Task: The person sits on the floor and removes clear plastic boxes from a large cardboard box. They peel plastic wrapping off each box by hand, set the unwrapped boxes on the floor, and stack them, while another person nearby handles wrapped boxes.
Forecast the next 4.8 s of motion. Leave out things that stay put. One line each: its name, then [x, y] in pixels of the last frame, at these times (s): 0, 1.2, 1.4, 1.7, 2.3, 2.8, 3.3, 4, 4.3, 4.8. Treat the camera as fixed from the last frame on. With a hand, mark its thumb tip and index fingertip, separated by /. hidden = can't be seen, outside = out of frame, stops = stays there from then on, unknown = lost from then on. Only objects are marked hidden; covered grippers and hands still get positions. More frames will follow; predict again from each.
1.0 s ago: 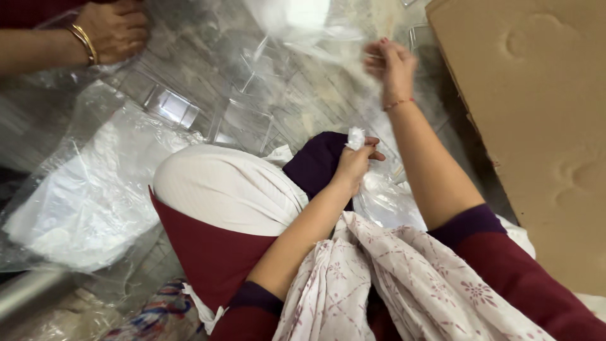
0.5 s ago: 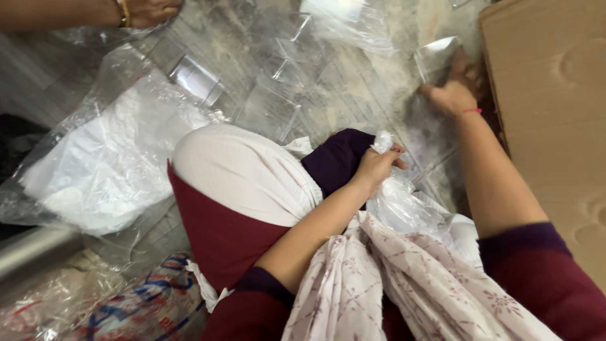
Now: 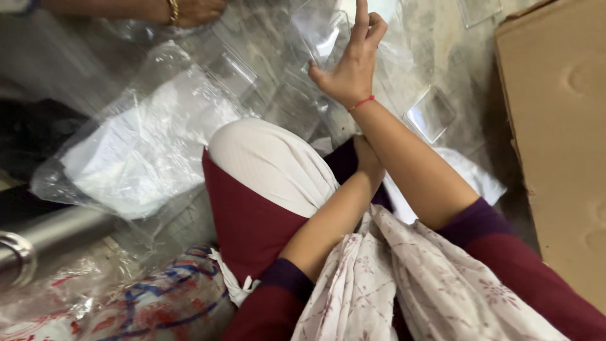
bunch of thin plastic bags: [398, 197] [395, 225] [397, 229] [398, 225] [391, 224] [388, 224] [373, 194] [416, 203] [406, 219] [383, 176]
clear plastic box: [322, 34] [476, 196] [443, 198] [454, 192] [430, 194] [424, 195] [416, 118] stops
thin clear plastic bag: hidden hidden hidden hidden hidden hidden hidden [456, 214] [442, 229] [409, 180]
left hand: [387, 120]/[388, 118] [397, 196]/[421, 170] [405, 188]/[421, 167] [409, 183]/[419, 162] [418, 197]/[418, 167] [411, 198]/[412, 167] [375, 152]/[373, 124] [436, 179]/[438, 155] [417, 182]/[417, 187] [386, 123]/[376, 121]
right hand: [315, 60]/outside [472, 215]/[479, 161] [493, 220]/[479, 160] [518, 219]/[502, 157] [462, 218]/[459, 155] [461, 220]/[453, 158] [388, 158]/[433, 136] [463, 180]/[456, 173] [464, 199]/[450, 196] [437, 147]/[444, 145]

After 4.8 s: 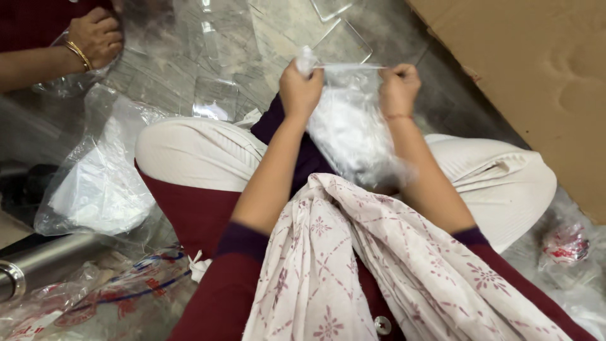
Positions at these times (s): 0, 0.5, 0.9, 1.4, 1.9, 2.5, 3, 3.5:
bunch of thin plastic bags: [343, 123] [324, 147] [372, 162] [367, 137] [378, 132] [369, 126] [351, 174] [348, 171]
clear plastic box: hidden hidden [237, 37] [237, 37] [237, 37] [341, 39] [359, 133] [385, 122]
thin clear plastic bag: [358, 116] [371, 143] [325, 114] outside outside outside hidden hidden
left hand: [320, 69]/[313, 73] [328, 102]/[338, 111] [337, 93]/[342, 98] [342, 84]/[355, 90] [341, 79]/[352, 83] [328, 72]/[324, 53] [335, 155]/[361, 98] [314, 123]/[355, 109]
right hand: [386, 71]/[391, 65] [402, 108]/[393, 97] [360, 69]/[343, 75] outside [275, 51]/outside [341, 69]/outside [385, 143]/[384, 66] [461, 105]/[423, 49]

